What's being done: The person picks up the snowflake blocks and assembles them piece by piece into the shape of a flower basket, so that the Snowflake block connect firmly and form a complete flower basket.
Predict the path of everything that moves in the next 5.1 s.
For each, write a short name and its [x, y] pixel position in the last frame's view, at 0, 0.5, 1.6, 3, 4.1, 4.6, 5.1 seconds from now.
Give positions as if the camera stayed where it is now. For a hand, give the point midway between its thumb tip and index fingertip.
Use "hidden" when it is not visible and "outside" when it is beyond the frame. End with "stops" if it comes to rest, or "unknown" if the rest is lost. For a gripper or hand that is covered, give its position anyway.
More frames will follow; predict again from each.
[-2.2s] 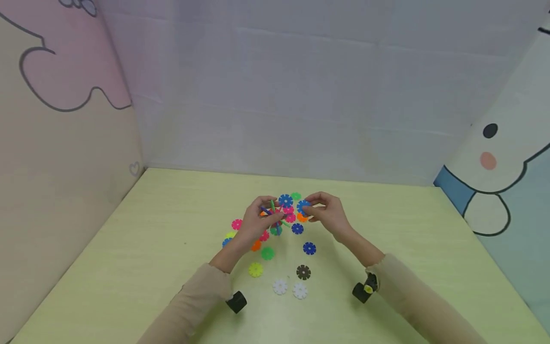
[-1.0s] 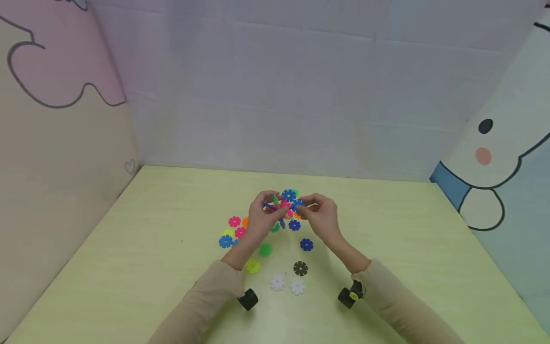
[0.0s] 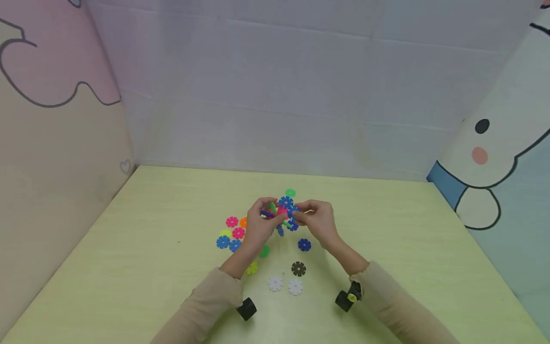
multicolored snowflake block assembly: [278, 213] [273, 223] [273, 220] [277, 215] [269, 212] stops
light blue snowflake block: [292, 213] [285, 217] [284, 209] [286, 205] [271, 200] stops
dark blue snowflake block: [304, 245] [304, 245] [299, 221] [292, 215] [285, 205] [289, 205] [286, 201]
brown snowflake block: [298, 269] [298, 269] [298, 269] [298, 269] [301, 267] [299, 218] [294, 213]
left hand: [280, 207] [276, 219] [274, 215] [279, 205] stops
right hand: [292, 210] [293, 215] [296, 219] [292, 212] [299, 266] [297, 214] [291, 209]

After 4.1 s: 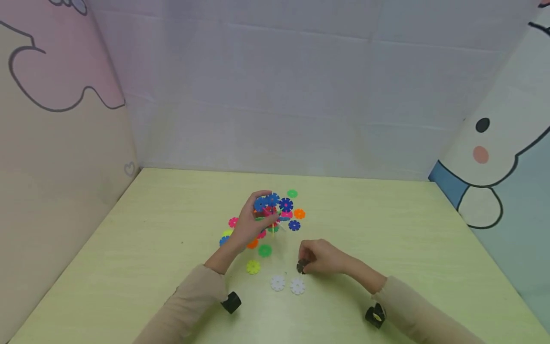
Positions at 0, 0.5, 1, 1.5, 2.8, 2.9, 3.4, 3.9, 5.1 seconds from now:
multicolored snowflake block assembly: [271, 212] [276, 212] [274, 211] [273, 209] [269, 213] [271, 213] [278, 212] [280, 212] [274, 228]
light blue snowflake block: [272, 200] [277, 200] [274, 197] [272, 196] [258, 204] [259, 203] [265, 204] [266, 205] hidden
dark blue snowflake block: [286, 204] [290, 204] [287, 201] [286, 198] [271, 199] [271, 199] [277, 198] [277, 198] [266, 217]
brown snowflake block: [302, 266] [300, 217] [295, 212] [293, 209] [284, 205] [285, 203] [290, 201] [291, 201] [278, 211]
white snowflake block: [297, 287] [297, 287] [297, 287] [297, 287] [300, 282] [300, 270] [303, 215] [301, 212] [287, 218]
left hand: [273, 204] [278, 204] [277, 201] [280, 200] [269, 202] [270, 201] [276, 203] [277, 202] [280, 215]
right hand: [301, 265] [298, 214] [292, 209] [293, 207] [297, 283] [296, 267] [299, 211] [297, 208] [286, 213]

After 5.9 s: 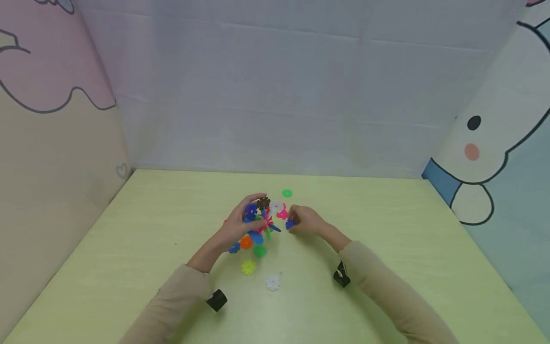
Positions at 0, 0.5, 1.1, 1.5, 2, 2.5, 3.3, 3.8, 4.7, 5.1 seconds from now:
multicolored snowflake block assembly: [264, 221] [266, 218] [272, 220] [261, 213] [252, 212] [260, 210] [267, 206] [265, 205] [266, 206] [272, 220]
dark blue snowflake block: [251, 211] [253, 209] [259, 213] [245, 207] [236, 206] [243, 206] [251, 205] [247, 206] [249, 208] [248, 221]
brown snowflake block: [263, 203] [265, 200] [269, 203] [254, 196] [245, 196] [252, 195] [256, 193] [252, 193] [253, 196] [258, 212]
white snowflake block: [277, 207] [279, 203] [282, 205] [267, 198] [258, 197] [265, 196] [268, 191] [263, 189] [263, 192] [265, 208]
dark blue snowflake block: [290, 225] [291, 213] [288, 213] [277, 206] [268, 204] [275, 202] [278, 193] [273, 191] [274, 192] [275, 201]
orange snowflake block: [294, 213] [294, 213] [294, 213] [294, 213] [296, 210] [292, 214] [287, 205] [282, 204] [280, 206] [282, 210]
left hand: [264, 208] [267, 205] [274, 209] [260, 202] [250, 200] [256, 199] [263, 196] [258, 195] [261, 198] [264, 201]
right hand: [288, 226] [289, 211] [287, 212] [287, 204] [293, 212] [289, 213] [284, 203] [280, 201] [279, 202] [281, 206]

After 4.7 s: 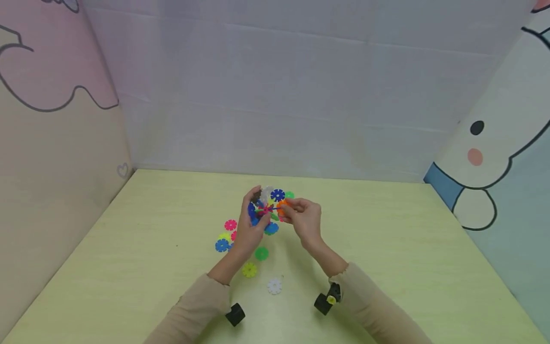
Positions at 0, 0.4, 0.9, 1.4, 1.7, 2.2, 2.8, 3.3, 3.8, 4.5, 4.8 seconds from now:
multicolored snowflake block assembly: [269, 208] [275, 222] [262, 226] [258, 228] [262, 227] [270, 223] [273, 223] stops
light blue snowflake block: hidden [273, 238] [264, 244] [258, 247] [263, 246] [273, 241] [278, 241] stops
dark blue snowflake block: [252, 210] [251, 223] [250, 238] [244, 241] [250, 241] [260, 239] [264, 241] [268, 243] [269, 240] stops
brown snowflake block: [256, 198] [260, 213] hidden hidden hidden hidden hidden hidden hidden hidden hidden
white snowflake block: [266, 194] [268, 210] [250, 212] [245, 214] [248, 213] [255, 210] stops
dark blue snowflake block: [278, 195] [278, 203] [261, 208] [256, 210] [260, 208] [266, 203] stops
orange snowflake block: [283, 208] [285, 212] [273, 212] [268, 215] [272, 213] [279, 208] [279, 205] stops
pink snowflake block: [284, 217] [284, 217] [284, 217] [284, 216] [289, 216] [289, 219] [288, 215] [288, 215] [288, 213] [292, 216] [295, 213]
left hand: [264, 200] [267, 203] [262, 211] [258, 215] [262, 214] [267, 210] [271, 211] [275, 213] [276, 210] stops
right hand: [281, 204] [283, 208] [281, 203] [280, 217] [285, 216] [286, 216] [285, 213] [287, 213] [288, 211] [289, 214] [293, 210]

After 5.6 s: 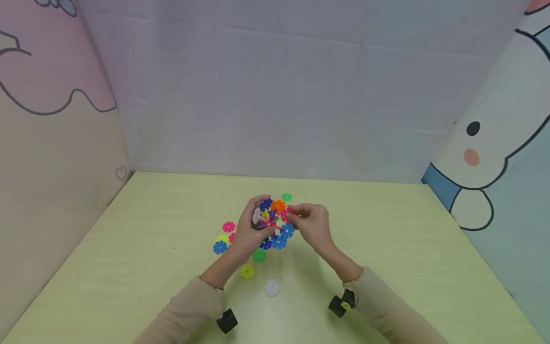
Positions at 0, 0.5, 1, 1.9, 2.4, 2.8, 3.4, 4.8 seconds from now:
multicolored snowflake block assembly: [274, 224] [275, 225] [277, 232] [274, 231] [275, 230] [272, 238] [272, 229] [255, 226]
white snowflake block: [256, 215] [259, 216] [261, 220] [264, 227] [264, 225] [262, 249] hidden [237, 231]
dark blue snowflake block: [266, 204] [269, 206] [270, 213] [277, 230] [271, 240] [271, 257] hidden [247, 242]
orange snowflake block: [278, 206] [280, 209] [283, 213] [286, 228] [287, 236] hidden hidden [262, 241]
pink snowflake block: [286, 215] [289, 217] hidden hidden [294, 230] hidden hidden [273, 231]
left hand: [272, 213] [273, 213] [273, 216] [275, 225] [269, 220] [272, 222] [275, 224] [251, 207]
right hand: [284, 213] [284, 215] [283, 216] [279, 222] [277, 229] [278, 228] [278, 223] [282, 211]

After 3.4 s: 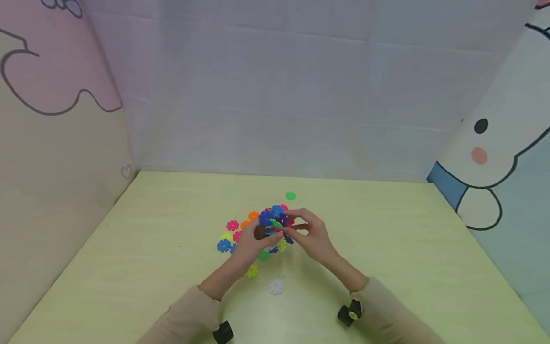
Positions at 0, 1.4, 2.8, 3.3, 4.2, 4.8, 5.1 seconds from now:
multicolored snowflake block assembly: [276, 228] [258, 225] [268, 223] [263, 211] [267, 210] [266, 209] [258, 201]
white snowflake block: hidden [241, 230] [252, 222] [252, 217] [252, 209] [251, 207] [242, 200]
dark blue snowflake block: hidden [251, 241] [257, 236] [251, 227] hidden hidden hidden
pink snowflake block: [284, 208] [289, 211] [285, 197] [284, 202] [289, 205] [286, 206] [276, 195]
left hand: [278, 223] [255, 206] [268, 205] [264, 205] [271, 211] [268, 211] [259, 202]
right hand: [282, 222] [286, 210] [280, 196] [281, 199] [287, 204] [283, 214] [272, 283]

